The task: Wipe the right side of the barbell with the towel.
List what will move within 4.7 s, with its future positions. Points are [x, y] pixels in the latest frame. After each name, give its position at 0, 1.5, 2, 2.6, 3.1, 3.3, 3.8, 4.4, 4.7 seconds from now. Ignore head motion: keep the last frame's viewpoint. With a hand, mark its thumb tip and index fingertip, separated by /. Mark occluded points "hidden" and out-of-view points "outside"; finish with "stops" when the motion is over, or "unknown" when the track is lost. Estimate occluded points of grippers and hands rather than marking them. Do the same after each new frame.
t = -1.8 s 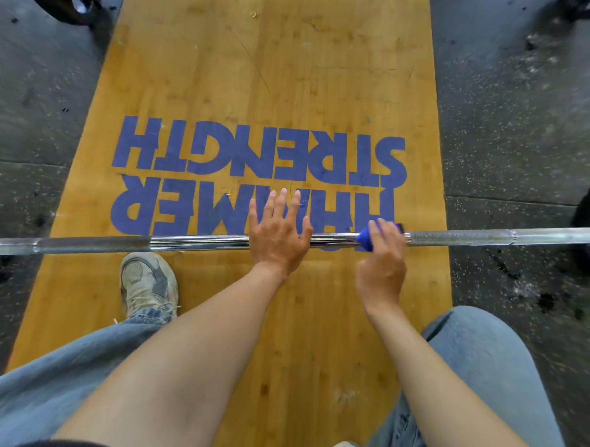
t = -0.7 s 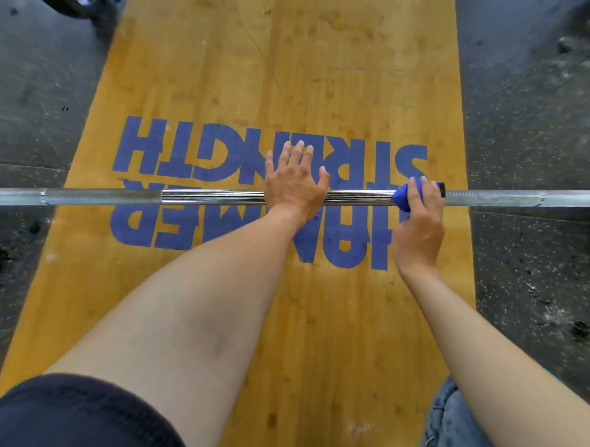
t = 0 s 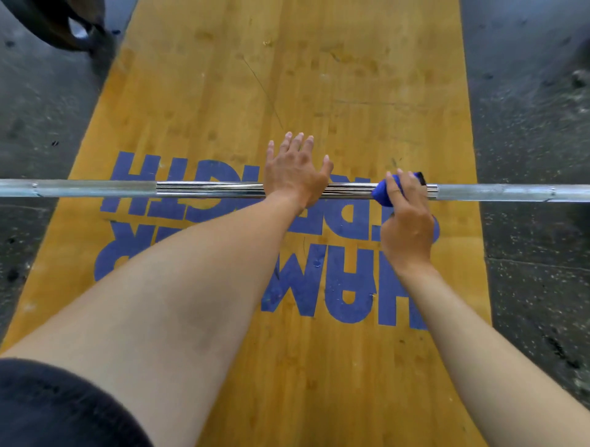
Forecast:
steel barbell with black plates: [295, 191] [299, 101] [296, 86] [291, 98] [292, 115] [291, 120] [312, 137] [302, 172] [302, 184]
blue scrubber: [392, 190] [389, 91] [383, 77] [376, 87] [394, 103] [379, 113] [428, 133] [459, 176] [435, 188]
left hand: [324, 156]/[306, 137] [327, 57]/[309, 42] [327, 42]/[309, 23] [326, 52]/[309, 37] [328, 69]/[312, 52] [330, 76]/[314, 58] [331, 102]/[316, 83] [380, 130]/[358, 109] [402, 163]/[372, 148]
right hand: [406, 214]/[394, 177] [398, 103]/[392, 78] [397, 91]/[387, 64] [383, 101]/[376, 73] [398, 124]/[393, 92] [408, 131]/[375, 100] [447, 153]/[430, 120] [477, 198]/[463, 161] [457, 210]/[441, 173]

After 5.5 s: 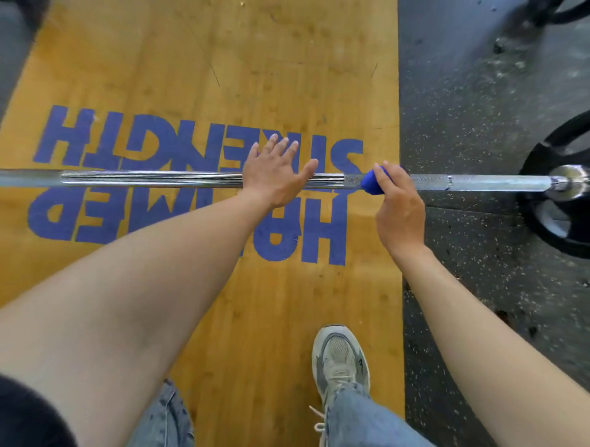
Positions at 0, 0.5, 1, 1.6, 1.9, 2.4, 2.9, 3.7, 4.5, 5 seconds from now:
steel barbell with black plates: [212, 180] [206, 232] [201, 281] [203, 331] [207, 336] [207, 320] [208, 287] [197, 231] [203, 152] [211, 111]
blue scrubber: [376, 181] [363, 230] [366, 276] [384, 315] [394, 328] [374, 316] [383, 285] [376, 229] [377, 146] [351, 105]
left hand: [314, 162]/[293, 141] [310, 214]/[291, 188] [305, 263]/[284, 230] [312, 290]/[295, 261] [313, 296]/[296, 268] [312, 284]/[297, 256] [313, 251]/[296, 227] [317, 205]/[310, 192] [313, 119]/[308, 115] [310, 77]/[304, 71]
right hand: [394, 199]/[381, 168] [378, 249]/[366, 216] [395, 301]/[366, 261] [405, 334]/[384, 302] [421, 347]/[399, 316] [398, 332]/[375, 303] [406, 304]/[389, 272] [403, 249]/[375, 213] [394, 164]/[383, 134] [365, 128]/[354, 92]

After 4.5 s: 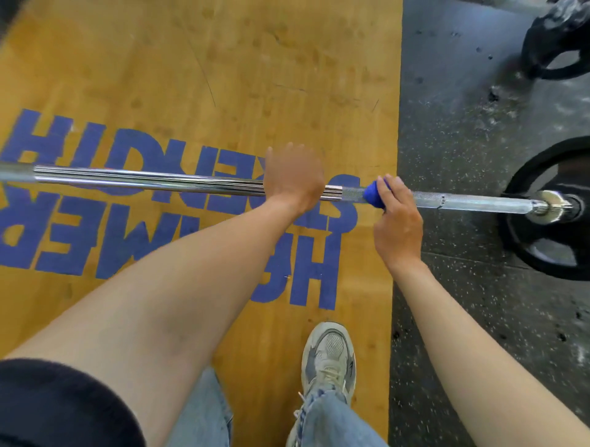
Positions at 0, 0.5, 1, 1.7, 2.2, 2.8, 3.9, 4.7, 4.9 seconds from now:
steel barbell with black plates: [194, 183] [205, 138] [207, 118] [201, 144] [193, 180] [186, 241] [180, 337] outside outside
blue scrubber: [378, 194] [354, 148] [377, 134] [390, 161] [371, 197] [382, 255] [427, 352] [430, 404] [430, 416]
left hand: [315, 161]/[309, 153] [314, 114]/[307, 105] [319, 96]/[307, 91] [325, 123]/[305, 118] [328, 164]/[307, 145] [342, 226]/[312, 197] [379, 327]/[351, 288] [371, 384]/[357, 346] [370, 394]/[359, 357]
right hand: [393, 214]/[385, 182] [366, 172]/[358, 136] [396, 149]/[386, 121] [396, 177]/[397, 150] [387, 215]/[374, 184] [394, 276]/[386, 245] [447, 386]/[431, 333] [452, 431]/[435, 392] [461, 441]/[439, 405]

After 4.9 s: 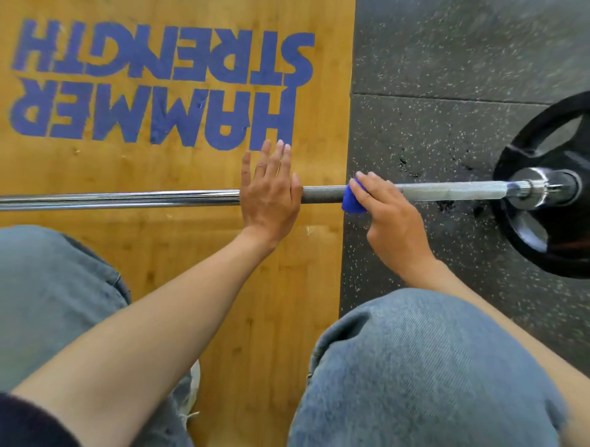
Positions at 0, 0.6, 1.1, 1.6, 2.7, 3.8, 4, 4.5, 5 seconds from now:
steel barbell with black plates: [138, 199] [148, 219] [173, 216] [186, 200] [165, 102] [157, 30] [158, 24] [155, 30] [153, 58]
blue scrubber: [356, 196] [331, 218] [365, 210] [414, 193] [387, 84] outside outside outside [389, 22]
left hand: [292, 172]/[284, 146] [290, 194]/[287, 166] [300, 190]/[295, 159] [366, 169]/[359, 150] [344, 61]/[333, 53] outside outside outside [341, 2]/[326, 21]
right hand: [387, 217]/[360, 182] [354, 224]/[333, 200] [389, 228]/[371, 196] [435, 202]/[426, 178] [406, 105]/[394, 73] outside outside [398, 1]/outside [411, 40]/[396, 7]

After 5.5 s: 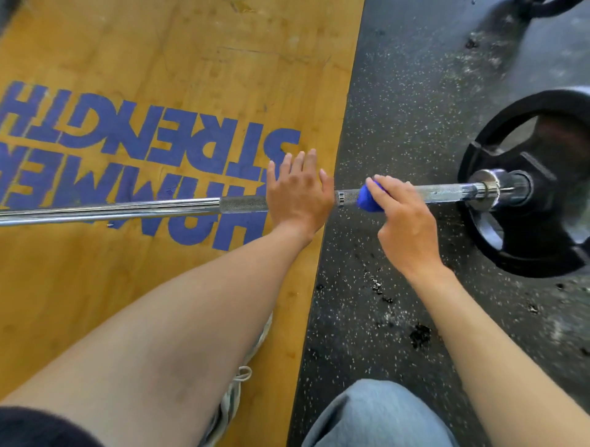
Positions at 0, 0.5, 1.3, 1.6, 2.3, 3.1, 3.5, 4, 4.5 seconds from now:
steel barbell with black plates: [111, 212] [108, 266] [104, 323] [128, 314] [140, 258] [366, 155] [363, 122] [354, 108] [133, 112]
blue scrubber: [372, 195] [364, 247] [397, 280] [432, 276] [433, 217] [403, 148] [402, 111] [384, 93] [377, 76]
left hand: [319, 172]/[308, 157] [320, 231]/[318, 213] [340, 270]/[331, 231] [370, 257]/[360, 227] [362, 203]/[355, 185] [341, 131]/[341, 127] [337, 94]/[332, 76] [330, 79]/[326, 67] [324, 56]/[320, 49]
right hand: [400, 219]/[380, 182] [385, 267]/[369, 234] [423, 303]/[402, 264] [453, 298]/[438, 262] [454, 238]/[438, 207] [422, 173]/[408, 137] [419, 134]/[409, 100] [397, 112]/[386, 82] [395, 95]/[382, 62]

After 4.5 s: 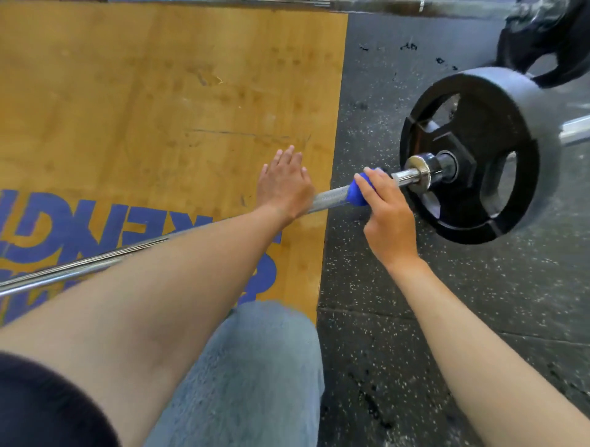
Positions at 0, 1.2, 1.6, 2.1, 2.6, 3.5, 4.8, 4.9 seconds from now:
steel barbell with black plates: [83, 267] [101, 393] [115, 432] outside outside outside outside outside
blue scrubber: [361, 189] [409, 258] [432, 299] [451, 363] [474, 421] outside outside outside
left hand: [302, 167]/[297, 151] [329, 243]/[303, 223] [349, 288]/[317, 263] [365, 359]/[331, 324] [443, 411]/[413, 365] outside/[435, 446] outside outside
right hand: [382, 208]/[366, 177] [437, 280]/[417, 243] [451, 329]/[437, 288] [486, 394]/[459, 351] outside/[478, 405] outside outside outside

